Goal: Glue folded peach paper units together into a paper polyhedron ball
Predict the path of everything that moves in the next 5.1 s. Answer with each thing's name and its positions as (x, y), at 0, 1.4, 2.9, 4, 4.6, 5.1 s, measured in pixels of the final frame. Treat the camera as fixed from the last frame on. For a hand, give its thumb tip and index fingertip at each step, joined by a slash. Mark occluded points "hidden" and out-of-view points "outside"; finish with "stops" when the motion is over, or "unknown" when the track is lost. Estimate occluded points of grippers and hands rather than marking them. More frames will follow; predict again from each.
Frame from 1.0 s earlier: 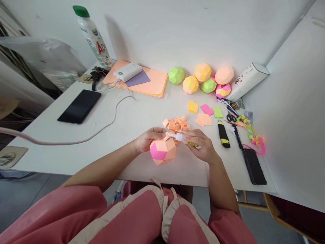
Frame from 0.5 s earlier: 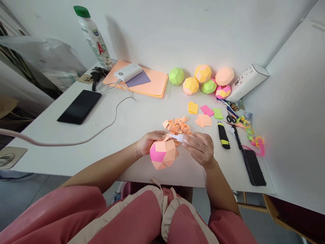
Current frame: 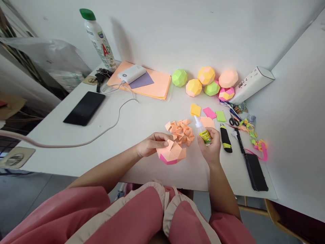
small glue bottle with yellow-green label: (204, 133) (212, 138) stops
left hand: (169, 144)/(169, 148) (175, 148)/(174, 151) (176, 149)/(173, 152) (176, 148)/(173, 151) (175, 150)/(172, 152) (176, 151)/(171, 155)
right hand: (199, 137)/(206, 129) (181, 150)/(178, 147) (180, 152)/(180, 150) (181, 152)/(179, 149) (180, 152)/(179, 149) (178, 151)/(177, 149)

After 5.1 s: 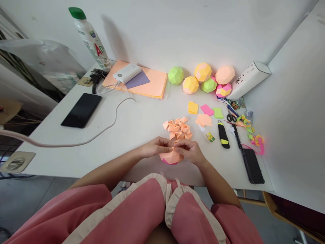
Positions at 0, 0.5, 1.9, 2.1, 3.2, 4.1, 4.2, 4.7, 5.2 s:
peach and pink paper ball: (171, 156) (172, 157) (175, 143) (178, 142) (178, 136) (167, 143) (165, 144) (172, 150) (170, 155)
left hand: (174, 150)/(169, 154) (174, 149)/(170, 153) (169, 137)/(176, 138) (164, 127)/(178, 137) (167, 133)/(170, 126) (164, 136)/(163, 139) (164, 135)/(162, 139) (173, 146)/(172, 148) (174, 144)/(172, 148)
right hand: (175, 149)/(175, 148) (175, 149)/(175, 146) (186, 137)/(177, 133) (190, 141)/(182, 135) (185, 147)/(182, 145) (181, 159)/(172, 143) (182, 154)/(174, 142) (178, 144)/(177, 146) (204, 137)/(207, 130)

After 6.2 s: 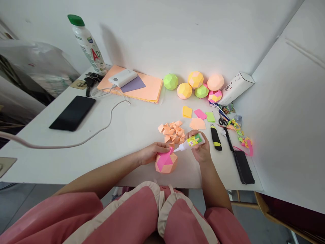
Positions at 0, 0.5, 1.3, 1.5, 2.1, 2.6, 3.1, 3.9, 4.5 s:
right hand: (195, 147)/(192, 136) (190, 147)/(189, 138) (189, 149)/(188, 138) stops

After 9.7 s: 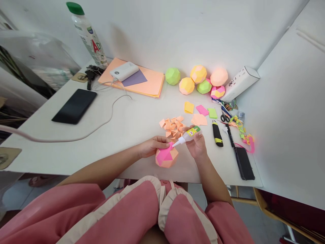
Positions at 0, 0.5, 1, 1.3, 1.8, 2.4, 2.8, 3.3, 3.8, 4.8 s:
small glue bottle with yellow-green label: (189, 135) (198, 132) (203, 128) (195, 131) (199, 130) stops
right hand: (197, 132)/(191, 129) (205, 129)/(201, 126) (199, 129)/(204, 133) (190, 130)/(194, 133) (175, 145)/(171, 146) (175, 146)/(178, 145) (175, 146)/(178, 145) (174, 146)/(177, 145) (173, 147)/(176, 145) (173, 146)/(172, 143)

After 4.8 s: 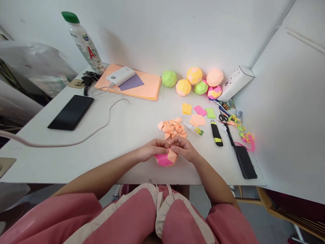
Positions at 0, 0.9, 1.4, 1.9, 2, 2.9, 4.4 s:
small glue bottle with yellow-green label: (197, 129) (197, 129) (196, 129) (203, 132) (195, 136) (191, 137) (188, 120)
right hand: (172, 148)/(171, 145) (172, 149)/(171, 147) (197, 136)/(195, 128) (206, 134)/(202, 127) (200, 138)/(196, 131) (190, 146)/(188, 137) (190, 142)/(185, 134)

